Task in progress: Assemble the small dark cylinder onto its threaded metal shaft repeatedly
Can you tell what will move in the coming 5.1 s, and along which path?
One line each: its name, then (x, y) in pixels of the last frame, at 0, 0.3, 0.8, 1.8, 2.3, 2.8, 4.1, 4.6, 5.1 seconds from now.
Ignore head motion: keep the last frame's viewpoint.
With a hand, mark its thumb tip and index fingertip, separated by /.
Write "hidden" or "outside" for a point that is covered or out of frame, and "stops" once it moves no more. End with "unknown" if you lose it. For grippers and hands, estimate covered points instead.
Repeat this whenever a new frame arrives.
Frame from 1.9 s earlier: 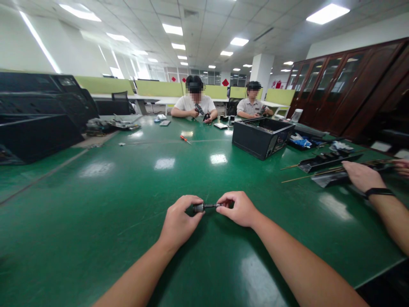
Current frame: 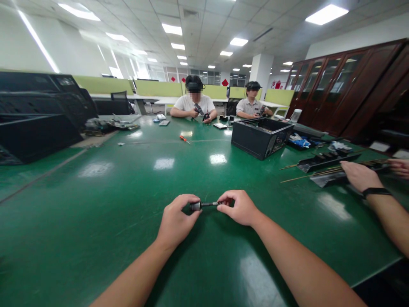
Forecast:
grey cylinder with dark threaded shaft: (196, 206) (196, 205) (195, 204) (149, 202) (108, 235) outside outside (81, 260) (126, 224)
small dark threaded cap: (224, 203) (224, 202) (224, 202) (224, 194) (223, 196) (217, 228) hidden hidden hidden
left hand: (198, 208)/(199, 201) (198, 209)/(199, 202) (198, 208)/(198, 201) (161, 205)/(152, 197) unknown
right hand: (218, 207)/(217, 206) (218, 207)/(217, 205) (218, 207)/(217, 205) (222, 198)/(222, 197) (221, 200)/(221, 198) (221, 230)/(214, 232) (222, 199)/(218, 200) (221, 200)/(218, 200) (223, 198)/(219, 192)

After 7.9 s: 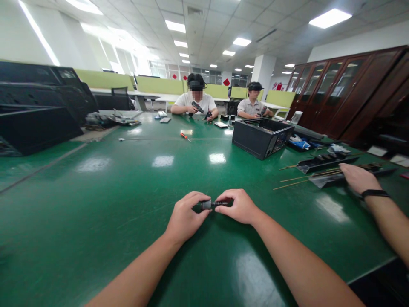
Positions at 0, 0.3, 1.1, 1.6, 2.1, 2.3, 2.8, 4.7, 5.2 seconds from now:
right hand: (216, 209)/(215, 205) (216, 208)/(216, 205) (217, 206)/(217, 205) (218, 206)/(218, 204) (219, 205)/(218, 203) (219, 204)/(219, 202) (220, 204)/(220, 201) (229, 199)/(233, 199) (229, 200)/(232, 200)

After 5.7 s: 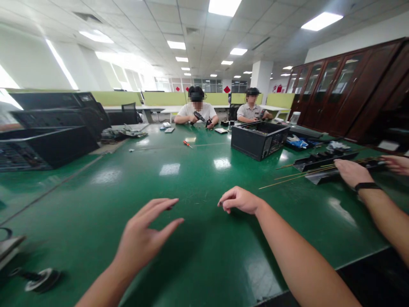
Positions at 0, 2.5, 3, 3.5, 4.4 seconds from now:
grey cylinder with dark threaded shaft: (43, 280) (43, 280) (104, 234) (137, 209) (205, 204)
right hand: (222, 206)/(219, 205) (217, 213)/(213, 207) (217, 213)/(213, 208) (217, 214)/(212, 208) (215, 210)/(212, 200)

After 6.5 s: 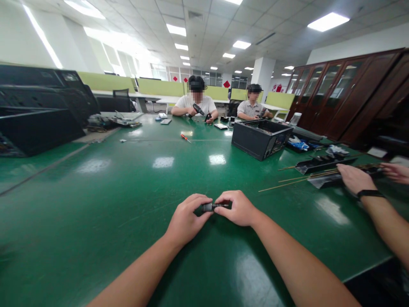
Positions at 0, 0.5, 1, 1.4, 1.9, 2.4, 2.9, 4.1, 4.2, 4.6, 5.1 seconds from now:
grey cylinder with dark threaded shaft: (208, 207) (206, 207) (206, 206) (205, 206) (205, 205) (203, 205) (202, 204) stops
left hand: (210, 210)/(212, 203) (209, 210)/(212, 202) (209, 210)/(211, 202) (208, 210)/(210, 202) (208, 209)/(210, 201) (207, 209)/(209, 200) (205, 208)/(207, 200) (203, 206)/(205, 198) stops
right hand: (216, 210)/(214, 209) (216, 209)/(214, 208) (217, 209)/(215, 208) (217, 208)/(216, 207) (218, 208)/(217, 206) (218, 207)/(218, 206) (219, 207)/(219, 205) stops

